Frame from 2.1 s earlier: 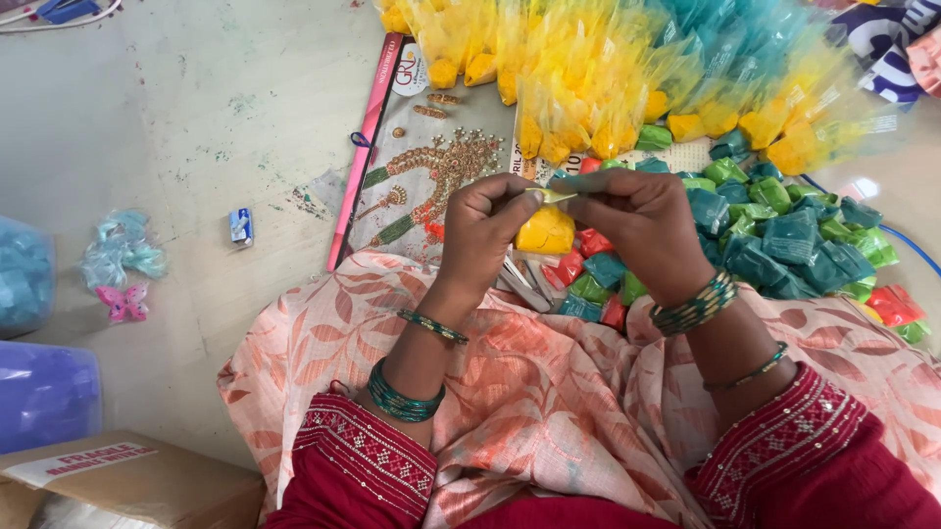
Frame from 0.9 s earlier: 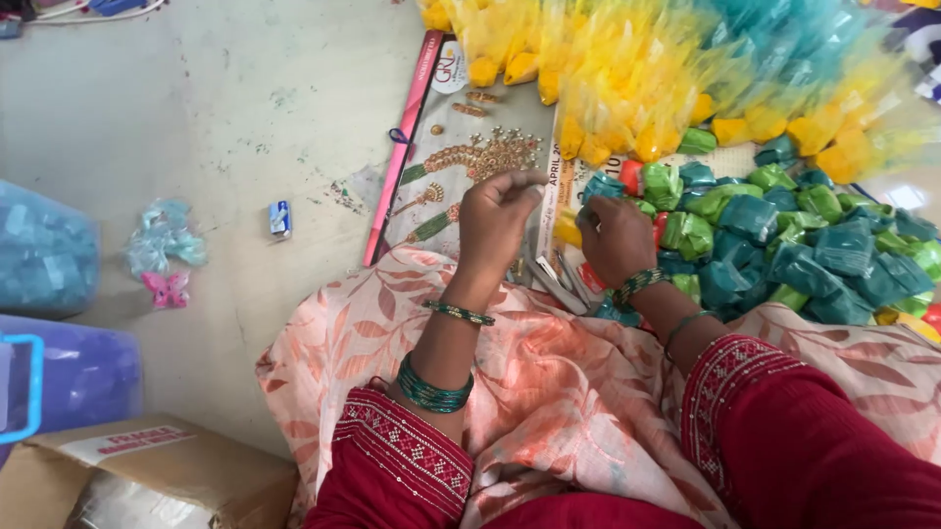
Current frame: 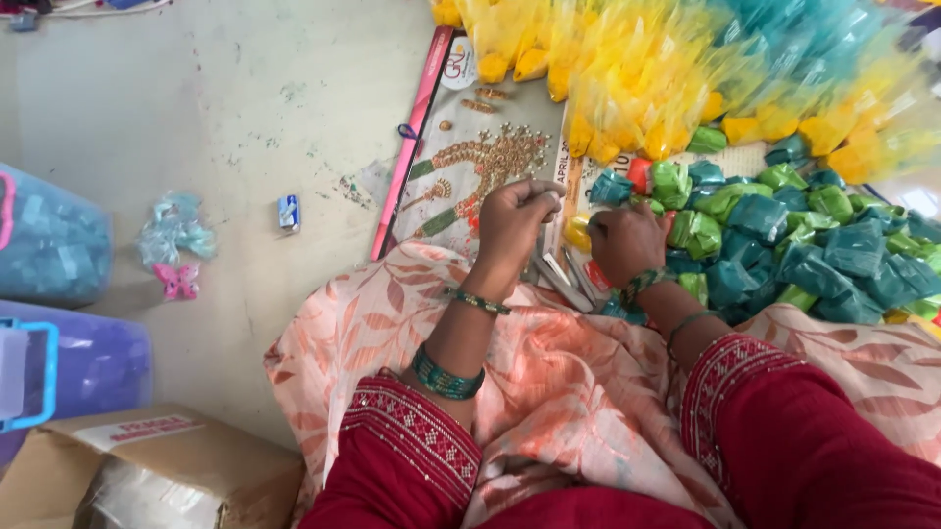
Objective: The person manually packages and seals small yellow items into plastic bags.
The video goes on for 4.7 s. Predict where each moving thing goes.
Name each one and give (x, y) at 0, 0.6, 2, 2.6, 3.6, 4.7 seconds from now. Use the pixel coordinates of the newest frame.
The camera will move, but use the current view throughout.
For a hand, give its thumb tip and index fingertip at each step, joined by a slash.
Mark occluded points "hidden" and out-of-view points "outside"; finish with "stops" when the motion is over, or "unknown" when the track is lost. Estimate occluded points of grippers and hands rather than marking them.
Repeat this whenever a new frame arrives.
folded yellow packet: (579, 232) (597, 235) (603, 232) (605, 227) (604, 212) (592, 196)
left hand: (554, 196)/(564, 191) (595, 222)/(599, 206) (590, 201)/(601, 206) (612, 220)/(605, 209) (609, 197)/(613, 182) (594, 183)/(606, 170)
right hand: (591, 228)/(593, 228) (618, 221)/(625, 217) (635, 236)/(631, 219) (639, 225)/(629, 203) (632, 209)/(628, 205) (619, 206)/(619, 194)

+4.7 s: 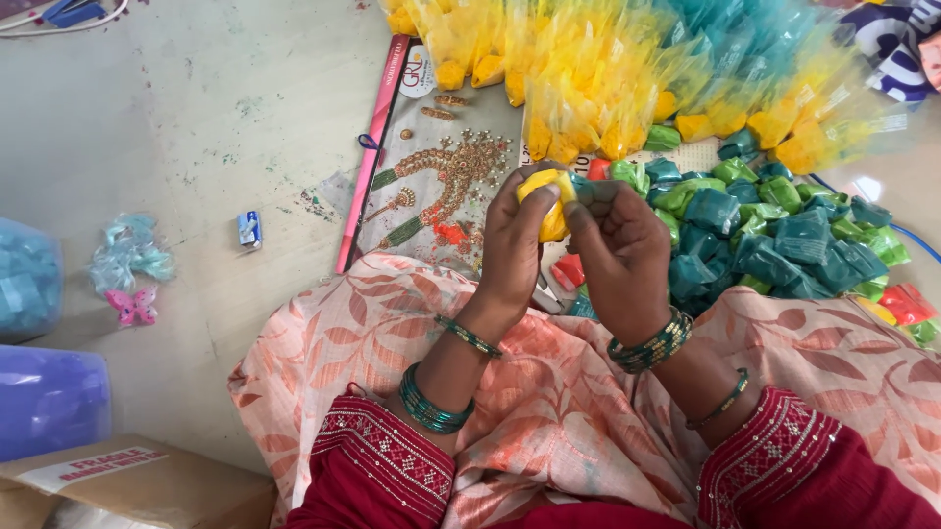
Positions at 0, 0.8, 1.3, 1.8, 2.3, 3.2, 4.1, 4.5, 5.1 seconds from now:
folded yellow packet: (547, 203) (531, 203) (513, 201) (518, 206) (538, 227) (547, 210) (492, 201) (531, 228) (841, 286)
metal stapler: (547, 294) (547, 294) (520, 279) (581, 268) (579, 257) (597, 244) (527, 282) (529, 297) (529, 297)
left hand: (548, 189)/(559, 175) (535, 190)/(539, 180) (517, 188)/(523, 167) (528, 196)/(532, 183) (553, 227)/(561, 213) (565, 234)/(567, 207) (463, 178)/(482, 177) (513, 205)/(526, 207) (503, 198)/(519, 201)
right hand: (573, 211)/(572, 200) (582, 210)/(566, 212) (513, 294)/(532, 268) (578, 261)/(557, 230) (578, 281)/(558, 241) (576, 257)/(575, 226) (520, 293)/(543, 265) (549, 216)/(551, 203) (871, 244)/(884, 257)

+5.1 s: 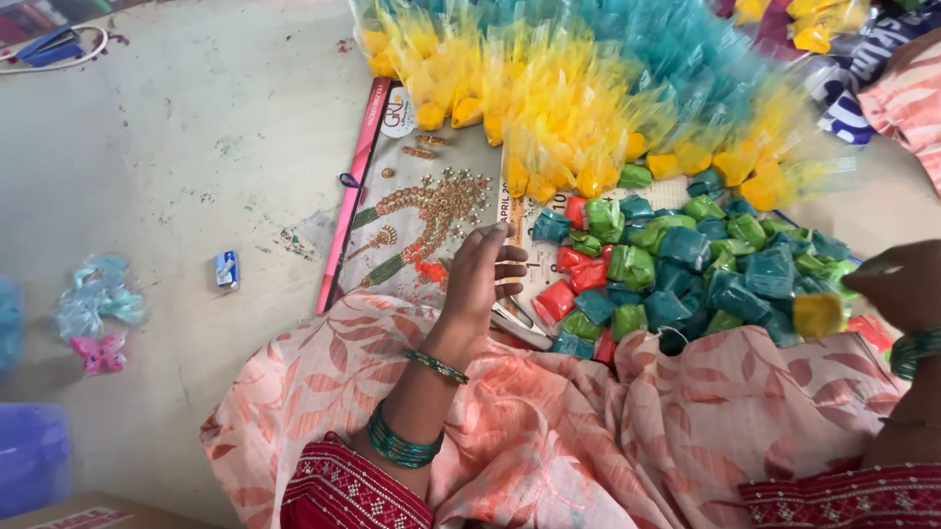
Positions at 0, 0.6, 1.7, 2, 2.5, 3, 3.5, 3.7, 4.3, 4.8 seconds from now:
clear bag of yellow powder: (765, 185) (722, 165) (531, 271) (531, 271) (531, 271) hidden hidden hidden hidden hidden
bunch of yellow bags: hidden hidden (539, 118) (539, 118) (506, 118) (459, 215) (446, 218) stops
left hand: (497, 231)/(511, 233) (498, 233)/(505, 240) (478, 229)/(482, 226) (496, 235)/(505, 232) (501, 247)/(517, 243) (506, 249)/(520, 249) (505, 245)/(521, 245) (508, 247)/(525, 245) (517, 234)/(530, 235) (517, 237)/(533, 241)
right hand: (844, 273)/(856, 285) (684, 166)/(694, 145) (587, 221)/(589, 209) (551, 165)/(555, 113) (517, 152)/(512, 98) (472, 209)/(468, 196) (456, 236)/(441, 193) (516, 122)/(519, 81) (687, 82)/(719, 43) (676, 100)/(685, 77)

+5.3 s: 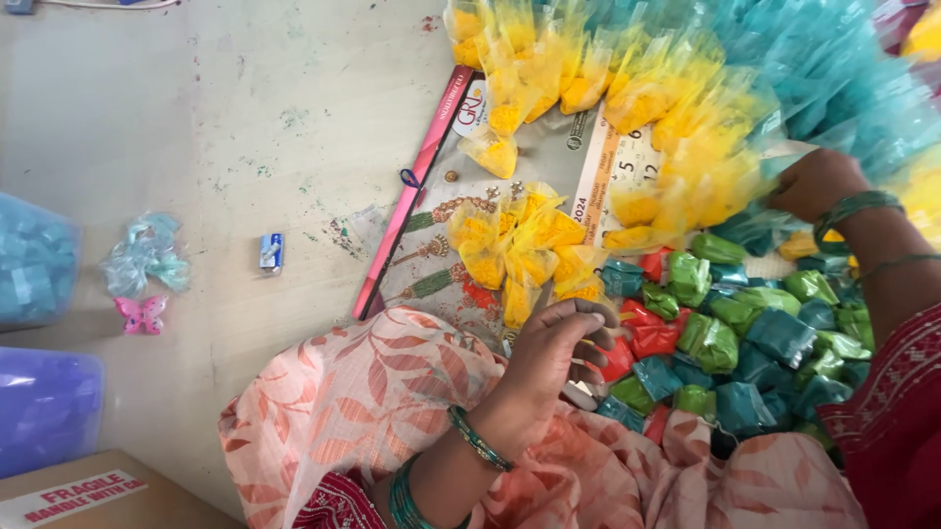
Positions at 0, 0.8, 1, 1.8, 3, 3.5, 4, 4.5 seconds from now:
bunch of teal bags: (767, 220) (798, 204) (772, 161) (534, 188) (549, 179) stops
bunch of teal bags: hidden hidden hidden hidden hidden hidden (785, 53) (354, 155)
left hand: (592, 319)/(609, 324) (589, 321)/(607, 329) (594, 321)/(610, 332) (587, 325)/(608, 334) (614, 327)/(629, 334) (611, 332)/(624, 336) (607, 345)/(622, 354) (606, 431)/(600, 431)
right hand: (769, 205)/(786, 195) (814, 208)/(831, 186) (797, 159)/(806, 128) (559, 198)/(551, 180) unknown

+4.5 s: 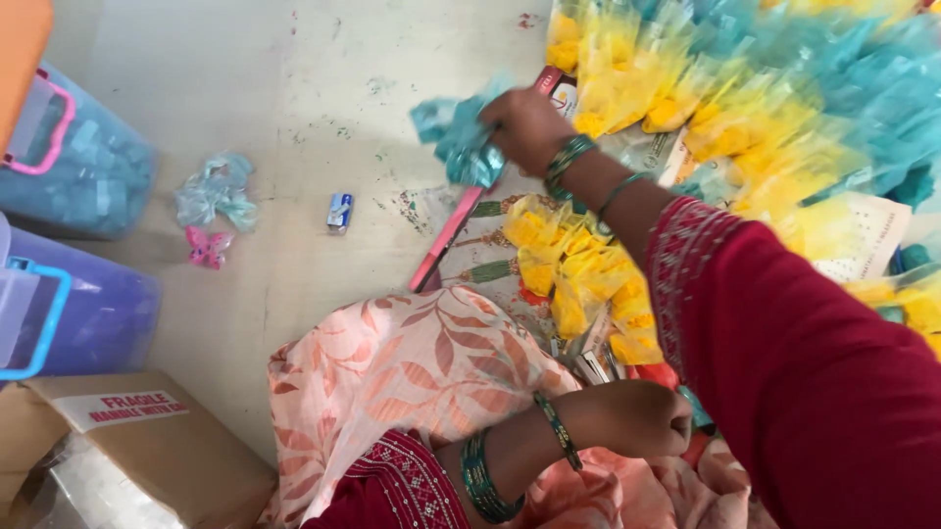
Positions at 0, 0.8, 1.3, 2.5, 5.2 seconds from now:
bunch of teal bags: (462, 137) (523, 219) stops
bunch of yellow bags: outside outside outside outside (844, 221)
small bunch of yellow bags: hidden hidden hidden outside (923, 256)
left hand: (677, 440)/(667, 440) (672, 445)/(669, 438) (682, 438)/(679, 431) (685, 445)/(685, 434) (696, 449)/(695, 433)
right hand: (496, 131)/(495, 128) (572, 237)/(559, 192) outside outside (900, 243)/(932, 238)

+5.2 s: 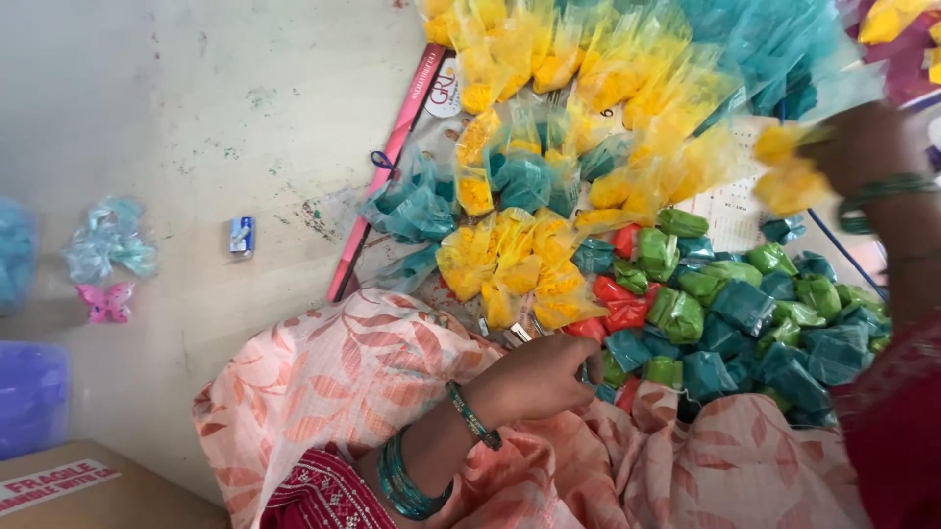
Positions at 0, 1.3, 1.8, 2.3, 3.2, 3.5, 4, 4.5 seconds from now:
small bunch of yellow bags: (791, 169) (721, 199) (721, 199) (721, 199) hidden hidden hidden hidden
open bag of yellow powder: hidden hidden hidden hidden (646, 259) (648, 262) (647, 288) (661, 328)
left hand: (587, 395)/(588, 379) (594, 395)/(594, 378) (596, 385)/(596, 367) (577, 288)/(581, 281) (595, 263)/(596, 255) (582, 252)/(610, 252) (602, 276)/(592, 286) (615, 306)/(616, 322)

